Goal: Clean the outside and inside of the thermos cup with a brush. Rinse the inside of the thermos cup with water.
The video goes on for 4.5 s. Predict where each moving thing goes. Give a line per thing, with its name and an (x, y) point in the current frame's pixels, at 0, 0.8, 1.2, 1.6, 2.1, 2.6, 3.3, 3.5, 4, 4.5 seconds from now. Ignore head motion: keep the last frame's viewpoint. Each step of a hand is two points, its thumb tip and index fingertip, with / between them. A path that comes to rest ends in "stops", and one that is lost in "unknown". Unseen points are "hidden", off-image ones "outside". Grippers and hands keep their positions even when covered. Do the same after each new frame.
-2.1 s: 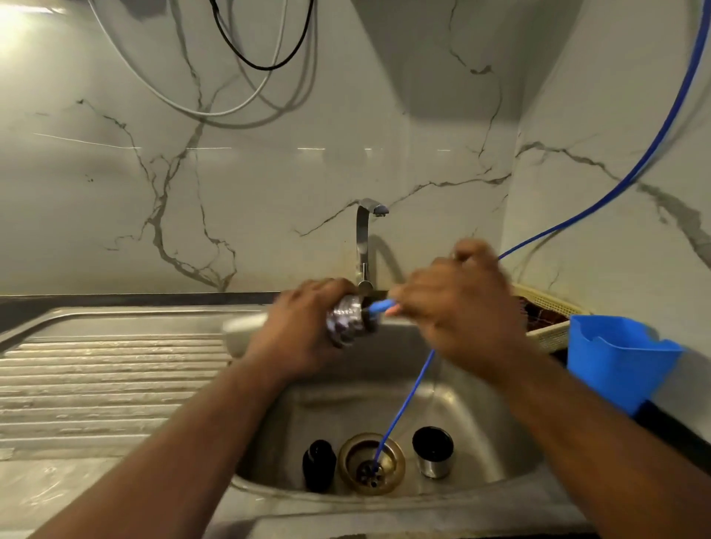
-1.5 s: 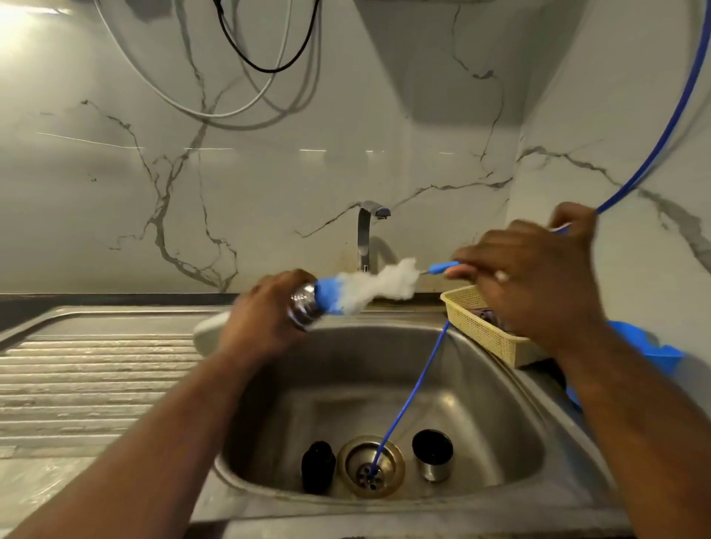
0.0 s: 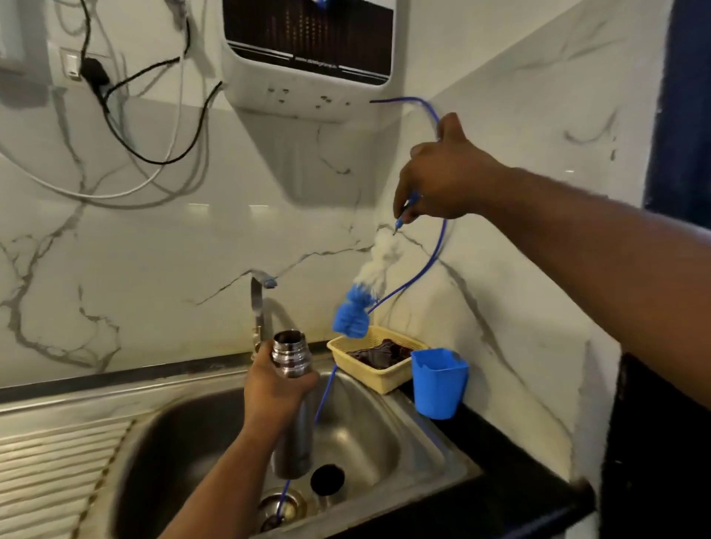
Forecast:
stainless steel thermos flask: (292, 409) (303, 440) (309, 442) (302, 442) (266, 403) (280, 411) (272, 412) stops
blue and white bottle brush: (386, 247) (444, 291) (445, 305) (445, 308) (446, 302) stops
left hand: (316, 380)/(295, 353) (334, 422)/(317, 379) (341, 425)/(326, 384) (335, 421)/(319, 380) (273, 348)/(249, 347) (245, 358)/(259, 326) (250, 358)/(262, 319) (247, 359)/(260, 321) (245, 362)/(257, 321) (252, 371)/(250, 321)
right hand: (403, 213)/(403, 205) (452, 267)/(447, 258) (451, 292)/(446, 282) (418, 287)/(411, 268) (248, 417)/(250, 382) (258, 398)/(280, 387) (254, 396)/(277, 393) (254, 395)/(277, 393) (254, 395)/(277, 395) (253, 394)/(278, 387)

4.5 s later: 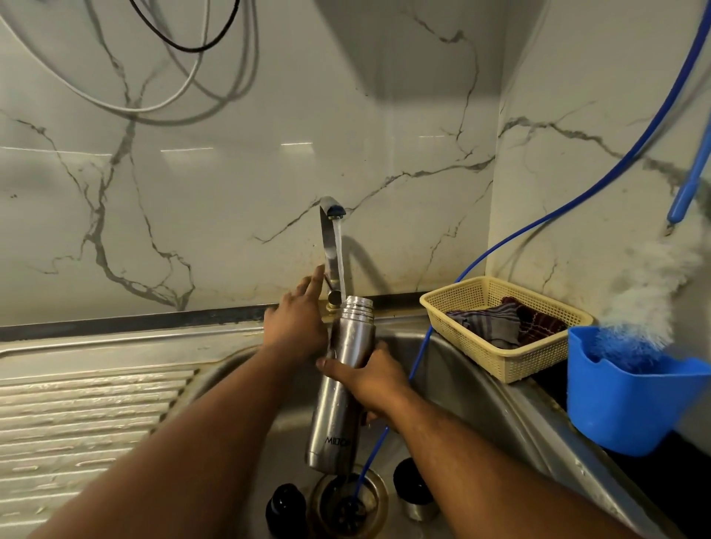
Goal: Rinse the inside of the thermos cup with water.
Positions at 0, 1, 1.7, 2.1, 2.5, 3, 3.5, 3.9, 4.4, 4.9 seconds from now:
stainless steel thermos flask: (342, 387) (356, 359) (341, 353) (338, 370) (348, 362) (335, 317) (328, 363) (331, 320) (320, 367) (334, 370)
left hand: (322, 329)/(319, 266) (350, 333)/(339, 283) (351, 280)/(330, 266) (342, 279)/(327, 284) (349, 294)/(343, 292) (356, 314)/(336, 288) (340, 284)/(321, 275) (336, 314)/(293, 272) (325, 416)/(304, 401) (342, 430)/(328, 396)
right hand: (318, 362)/(354, 351) (342, 349)/(353, 336) (318, 346)/(335, 329) (310, 359)/(323, 342) (317, 346)/(341, 326) (324, 372)/(333, 353) (313, 420)/(324, 417) (331, 374)/(357, 338) (355, 330)/(383, 295) (306, 358)/(345, 333)

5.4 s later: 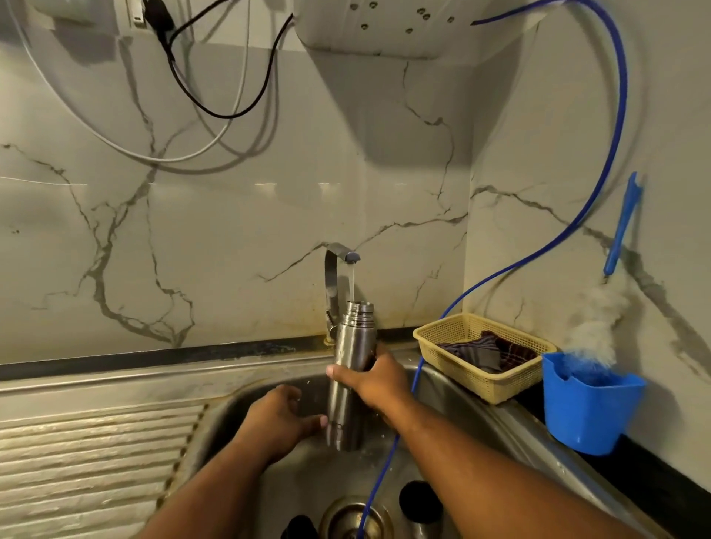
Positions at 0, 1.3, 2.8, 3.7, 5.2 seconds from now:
stainless steel thermos flask: (351, 378) (350, 401) (334, 360) (317, 358) (345, 424)
left hand: (327, 417)/(296, 388) (297, 414)/(303, 389) (318, 396)/(293, 376) (321, 361)/(284, 307) (298, 429)/(304, 403)
right hand: (329, 378)/(356, 355) (326, 396)/(353, 379) (370, 319)/(374, 327) (357, 353)/(351, 367) (317, 400)/(345, 378)

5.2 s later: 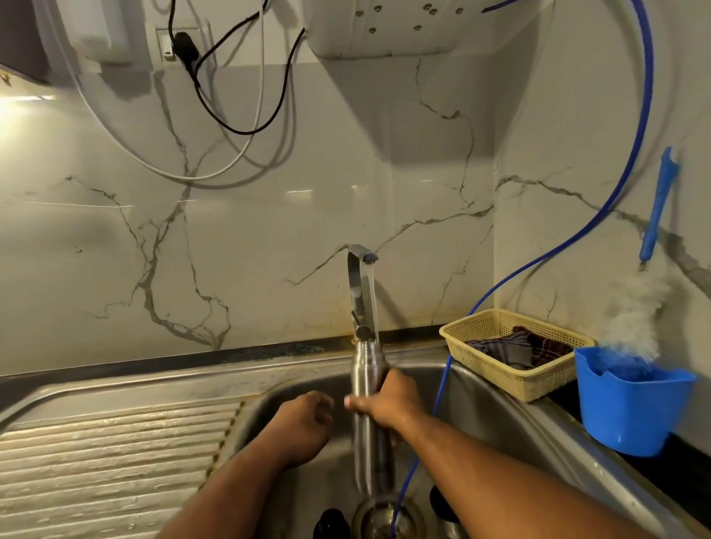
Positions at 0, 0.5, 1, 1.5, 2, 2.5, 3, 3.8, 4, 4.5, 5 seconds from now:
stainless steel thermos flask: (371, 420) (374, 428) (370, 398) (373, 413) (378, 402) (372, 402) (378, 415) (346, 362) (346, 360) (344, 377) (353, 360)
left hand: (325, 425)/(331, 400) (323, 420)/(330, 397) (323, 419)/(331, 395) (321, 420)/(330, 396) (319, 417)/(330, 393) (320, 419)/(330, 395) (317, 422)/(330, 396) (341, 431)/(320, 397) (329, 408)/(316, 382) (352, 363)/(321, 301) (345, 393)/(318, 358)
right hand: (343, 397)/(370, 376) (350, 400)/(374, 381) (351, 387)/(375, 367) (351, 387)/(374, 368) (359, 387)/(380, 366) (350, 389)/(373, 370) (354, 395)/(377, 376) (343, 350)/(374, 314) (409, 310)/(398, 326) (373, 405)/(360, 438) (387, 335)/(402, 332)

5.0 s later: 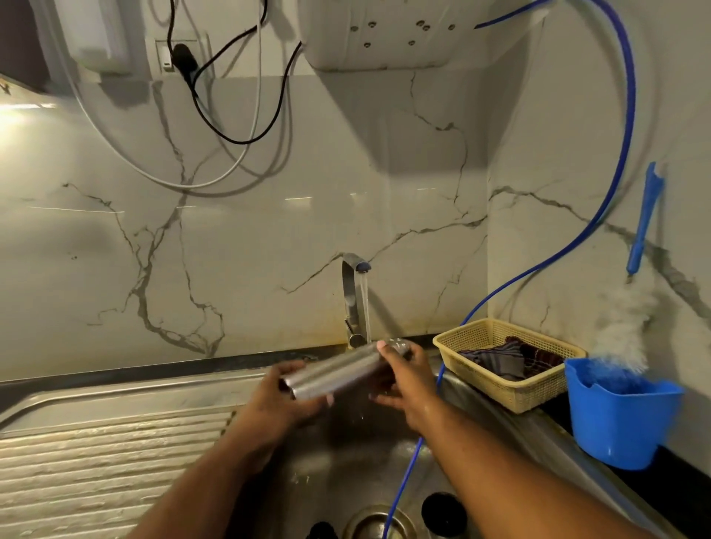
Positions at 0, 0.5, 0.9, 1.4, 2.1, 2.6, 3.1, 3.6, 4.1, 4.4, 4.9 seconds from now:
stainless steel thermos flask: (344, 370) (364, 405) (368, 403) (372, 434) (366, 393) (358, 394) (337, 374) (333, 390) (351, 400) (356, 417) (367, 422)
left hand: (335, 404)/(310, 368) (362, 459)/(342, 417) (347, 446)/(326, 405) (336, 442)/(324, 406) (318, 437)/(322, 406) (334, 458)/(314, 417) (315, 367)/(286, 337) (336, 355)/(295, 304) (350, 467)/(320, 434) (363, 451)/(334, 439) (338, 450)/(321, 423)
right hand: (379, 345)/(395, 342) (341, 378)/(371, 358) (338, 384)/(367, 365) (339, 408)/(367, 382) (344, 392)/(372, 370) (337, 387)/(362, 363) (388, 369)/(384, 383) (349, 410)/(344, 442) (355, 370)/(395, 344) (344, 385)/(369, 365) (341, 394)/(366, 369)

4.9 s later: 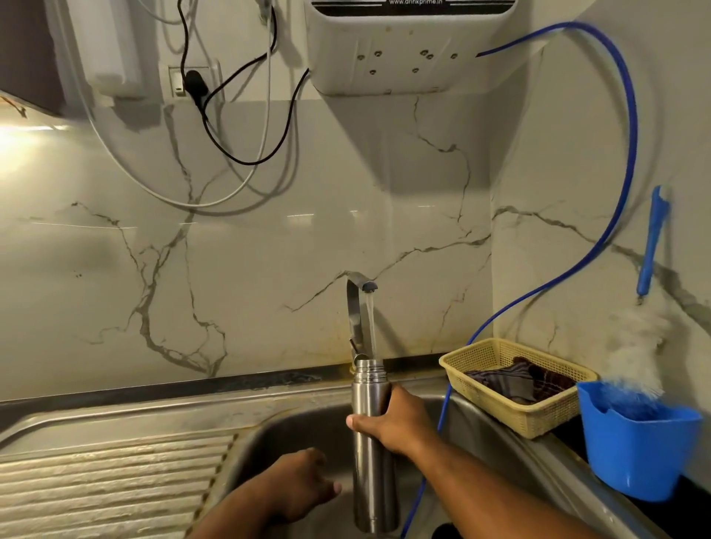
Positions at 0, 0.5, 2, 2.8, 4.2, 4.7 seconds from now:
stainless steel thermos flask: (373, 447) (379, 465) (321, 399) (318, 415) (279, 405) (139, 349)
left hand: (344, 478)/(326, 447) (334, 480)/(325, 447) (345, 373)/(313, 314) (345, 396)/(317, 356) (173, 455)/(172, 420) (128, 501)/(123, 463)
right hand: (347, 417)/(373, 391) (350, 432)/(373, 402) (328, 464)/(321, 420) (295, 482)/(310, 429) (250, 454)/(280, 396) (105, 377)/(141, 345)

